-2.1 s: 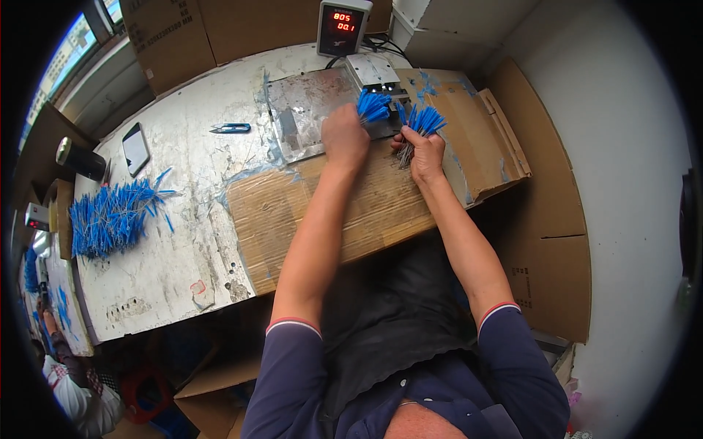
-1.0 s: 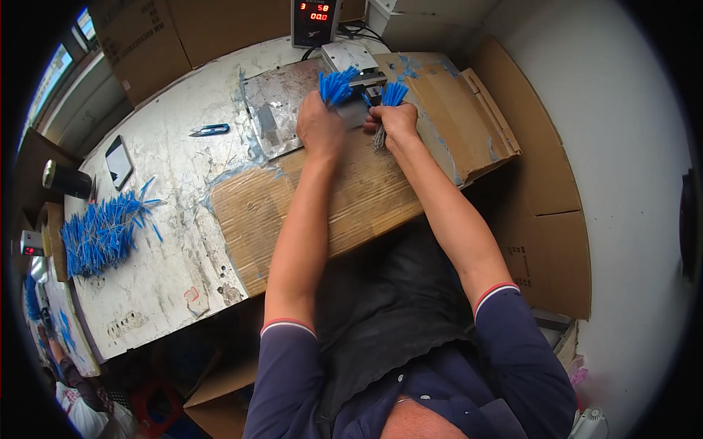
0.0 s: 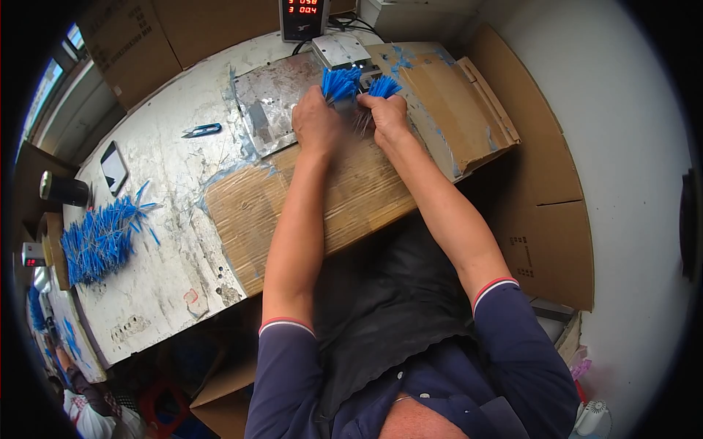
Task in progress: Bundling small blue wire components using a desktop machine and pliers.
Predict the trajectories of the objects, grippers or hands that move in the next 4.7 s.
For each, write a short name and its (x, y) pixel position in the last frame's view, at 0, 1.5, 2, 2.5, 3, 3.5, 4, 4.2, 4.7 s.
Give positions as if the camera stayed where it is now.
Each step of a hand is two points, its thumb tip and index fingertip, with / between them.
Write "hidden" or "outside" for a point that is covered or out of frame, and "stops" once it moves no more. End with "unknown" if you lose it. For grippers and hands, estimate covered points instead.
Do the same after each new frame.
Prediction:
bundle of blue wire components: (338, 87) (325, 81) (326, 81) (318, 79) (309, 77) (323, 78) (338, 83) (340, 85) (323, 79)
bundle of blue wire components: (379, 93) (379, 145) (378, 95) (370, 94) (380, 92) (384, 97) (393, 103) (392, 103) (388, 98)
left hand: (328, 102)/(323, 99) (319, 99)/(316, 93) (319, 100)/(315, 93) (317, 96)/(311, 90) (312, 89)/(303, 87) (317, 96)/(312, 86) (325, 100)/(323, 91) (324, 103)/(325, 93) (315, 97)/(312, 88)
right hand: (359, 96)/(363, 97) (389, 138)/(380, 129) (362, 102)/(364, 101) (351, 106)/(355, 103) (364, 104)/(369, 100) (368, 106)/(367, 101) (375, 110)/(379, 104) (372, 113)/(378, 107) (367, 106)/(375, 102)

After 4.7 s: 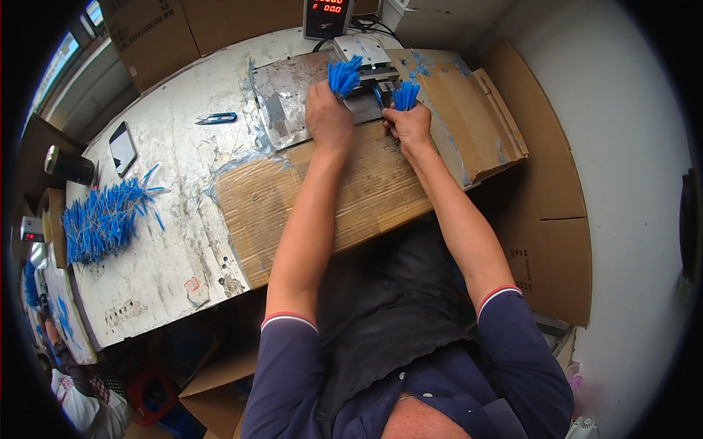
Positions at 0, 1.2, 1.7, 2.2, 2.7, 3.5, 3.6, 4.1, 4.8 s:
bundle of blue wire components: (343, 79) (359, 87) (347, 80) (356, 84) (358, 86) (346, 81) (346, 80) (350, 83) (361, 88)
left hand: (333, 96)/(331, 86) (341, 103)/(342, 94) (335, 97)/(333, 90) (340, 101)/(339, 95) (342, 103)/(342, 97) (334, 97)/(333, 87) (335, 97)/(334, 88) (337, 99)/(336, 91) (343, 104)/(343, 92)

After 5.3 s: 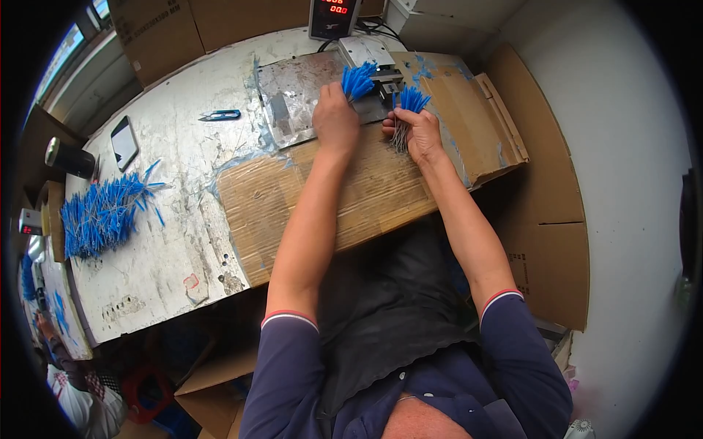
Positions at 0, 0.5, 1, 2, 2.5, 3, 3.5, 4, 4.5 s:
bundle of blue wire components: (410, 109) (406, 100) (403, 94) (405, 105) (398, 93) (405, 99) (414, 104) (408, 105) (406, 96)
right hand: (396, 108)/(398, 109) (384, 105)/(394, 105) (381, 97)/(390, 97) (386, 109)/(393, 107) (377, 100)/(389, 99) (390, 99)/(394, 100) (401, 101)/(403, 102) (389, 111)/(394, 106) (384, 102)/(395, 98)

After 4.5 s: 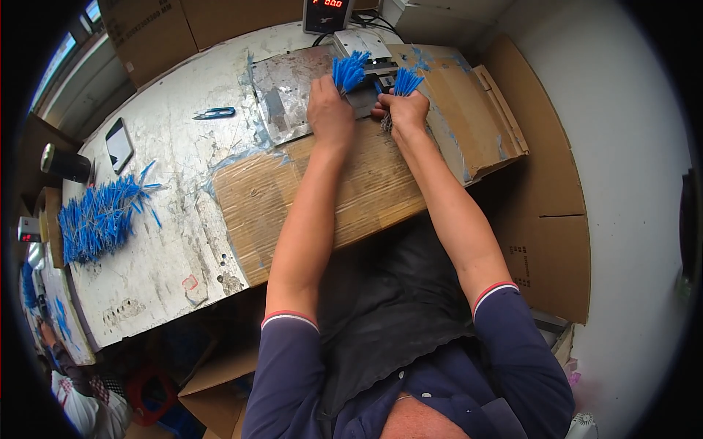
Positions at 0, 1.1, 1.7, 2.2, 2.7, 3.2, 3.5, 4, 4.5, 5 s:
bundle of blue wire components: (403, 89) (412, 95) (423, 91) (416, 102) (400, 95) (398, 91) (399, 90) (400, 95) (401, 98) (397, 84)
right hand: (380, 96)/(391, 91) (395, 95)/(397, 92) (404, 89)/(406, 94) (394, 101)/(399, 103) (384, 101)/(388, 99) (380, 97)/(387, 95) (381, 95)/(388, 93) (388, 97)/(392, 96) (378, 103)/(391, 103) (374, 90)/(387, 90)

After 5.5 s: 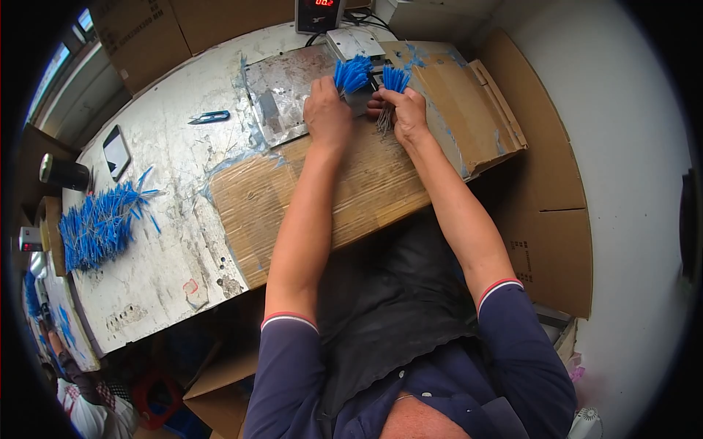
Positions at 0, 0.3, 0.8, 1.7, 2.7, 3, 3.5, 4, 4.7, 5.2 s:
bundle of blue wire components: (350, 77) (354, 79) (343, 76) (349, 76) (337, 71) (337, 71) (349, 76) (354, 78) (336, 71) (347, 76)
bundle of blue wire components: (393, 89) (393, 90) (396, 96) (394, 94) (392, 88) (390, 85) (406, 92) (405, 97) (395, 92) (392, 94)
right hand: (380, 87)/(383, 89) (379, 95)/(385, 94) (374, 102)/(385, 99) (383, 91)/(386, 94) (372, 92)/(382, 91) (370, 88)/(380, 89) (393, 87)/(393, 92) (389, 100)/(390, 101) (375, 95)/(383, 96) (380, 93)/(384, 96)

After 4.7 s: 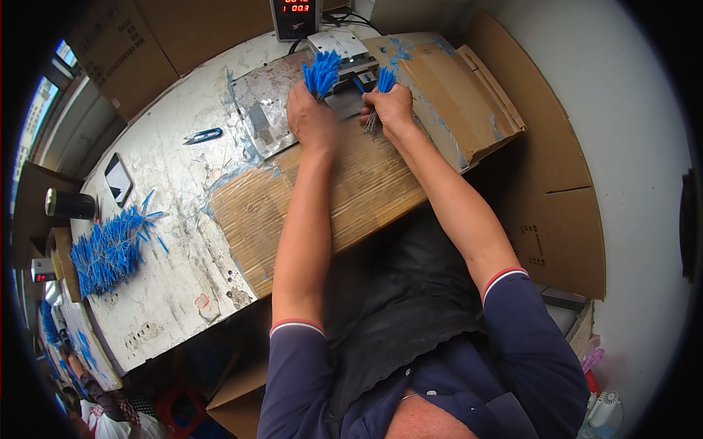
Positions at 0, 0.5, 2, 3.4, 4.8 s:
bundle of blue wire components: (321, 76) (332, 79) (335, 80) (326, 78) (328, 79)
left hand: (314, 95)/(308, 84) (323, 97)/(320, 86) (323, 99)/(323, 88) (320, 99)/(314, 86) (322, 97)/(317, 87)

